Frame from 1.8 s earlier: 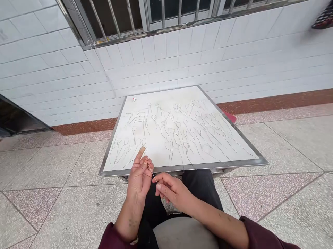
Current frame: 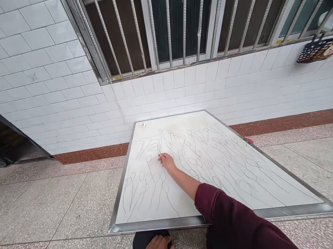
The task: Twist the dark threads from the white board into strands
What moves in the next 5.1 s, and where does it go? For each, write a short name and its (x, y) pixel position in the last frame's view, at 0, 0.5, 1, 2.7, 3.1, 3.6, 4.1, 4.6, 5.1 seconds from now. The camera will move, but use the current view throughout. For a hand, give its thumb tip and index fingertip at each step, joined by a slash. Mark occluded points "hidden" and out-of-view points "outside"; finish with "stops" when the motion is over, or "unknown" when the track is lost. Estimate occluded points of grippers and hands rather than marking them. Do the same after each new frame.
thin dark thread strand: (150, 167) (150, 167) (150, 167) (149, 160) (155, 155) (183, 199) (211, 239) outside outside

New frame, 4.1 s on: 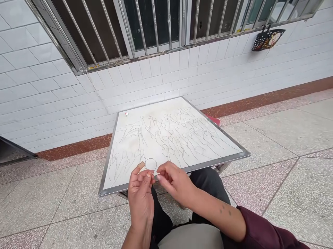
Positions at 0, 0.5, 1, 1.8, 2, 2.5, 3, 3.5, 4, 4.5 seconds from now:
thin dark thread strand: (153, 171) (163, 183) (165, 181) (165, 186) (169, 187) (181, 191) (185, 195) (186, 193) (189, 195) (182, 190)
left hand: (149, 172)/(142, 164) (162, 181)/(160, 170) (163, 181)/(157, 169) (160, 180)/(155, 169) (162, 181)/(157, 169) (163, 182)/(159, 167) (167, 182)/(166, 168) (168, 181)/(171, 168) (174, 186)/(173, 168) (170, 179)/(163, 160)
right hand: (159, 176)/(156, 174) (161, 174)/(162, 173) (164, 177)/(161, 174) (162, 176)/(159, 164) (164, 172)/(162, 168) (170, 173)/(163, 174) (174, 180)/(167, 183) (174, 179)/(167, 183) (176, 183)/(170, 187) (173, 175)/(169, 174)

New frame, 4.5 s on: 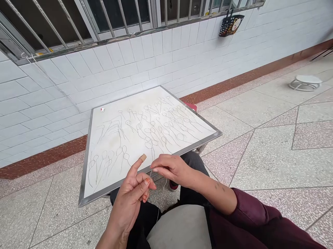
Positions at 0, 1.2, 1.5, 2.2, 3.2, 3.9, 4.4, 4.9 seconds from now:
thin dark thread strand: (165, 183) (154, 179) (155, 180) (153, 177) (152, 171) (155, 167) (158, 163) (158, 170)
left hand: (150, 176)/(143, 156) (148, 180)/(148, 163) (150, 175)/(148, 158) (148, 176)/(150, 159) (146, 169)/(142, 153) (141, 164)/(140, 147) (116, 157)/(114, 147) (143, 167)/(148, 152)
right hand: (154, 170)/(150, 170) (156, 179)/(155, 180) (153, 179)/(150, 178) (153, 179)/(151, 179) (153, 168)/(150, 168) (154, 164)/(147, 164) (157, 159)/(153, 161) (154, 162)/(149, 166)

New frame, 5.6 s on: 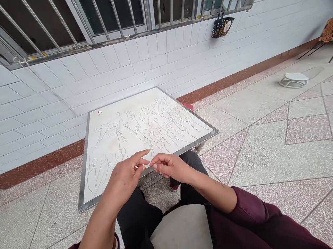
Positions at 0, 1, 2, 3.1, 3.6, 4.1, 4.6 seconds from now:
left hand: (143, 166)/(148, 151) (147, 165)/(154, 152) (151, 162)/(151, 150) (151, 158)/(150, 148) stops

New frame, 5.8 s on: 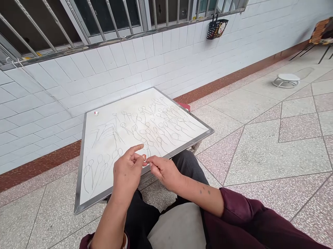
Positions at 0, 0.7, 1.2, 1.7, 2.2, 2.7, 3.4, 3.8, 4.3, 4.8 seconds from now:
thin dark thread strand: (147, 162) (145, 165) (142, 167) (141, 167) (143, 166) (145, 166) (149, 165) (150, 165) (163, 184) (163, 184)
left hand: (145, 155)/(144, 147) (143, 158)/(144, 150) (140, 156)/(140, 149) (133, 154)/(133, 146) (117, 152)/(115, 144) (136, 158)/(134, 147) (136, 161)/(139, 152) (141, 165)/(142, 155) stops
right hand: (151, 164)/(145, 166) (149, 170)/(142, 170) (147, 170)/(142, 173) (149, 173)/(144, 177) (166, 167)/(163, 172) (148, 166)/(146, 159) (152, 162)/(147, 163) (150, 165)/(149, 166) (150, 165)/(146, 166) (151, 164)/(146, 165)

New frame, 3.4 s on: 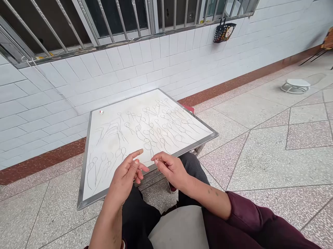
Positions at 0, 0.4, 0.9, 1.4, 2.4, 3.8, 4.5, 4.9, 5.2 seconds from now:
thin dark thread strand: (152, 164) (154, 165) (167, 183) (167, 183) (157, 167) (170, 182) (162, 180) (164, 181) (165, 186)
left hand: (141, 159)/(143, 151) (145, 164)/(146, 154) (147, 164)/(147, 153) (146, 164)/(146, 152) (143, 165)/(141, 153) (144, 166)/(140, 153) (146, 165)/(141, 155) (143, 164)/(136, 155) (142, 166)/(135, 156)
right hand: (156, 162)/(151, 162) (154, 164)/(152, 165) (154, 164)/(150, 165) (155, 163)/(150, 165) (152, 163)/(148, 160) (152, 162)/(149, 166) (155, 157)/(151, 158) (149, 163)/(147, 166) (149, 165)/(146, 168)

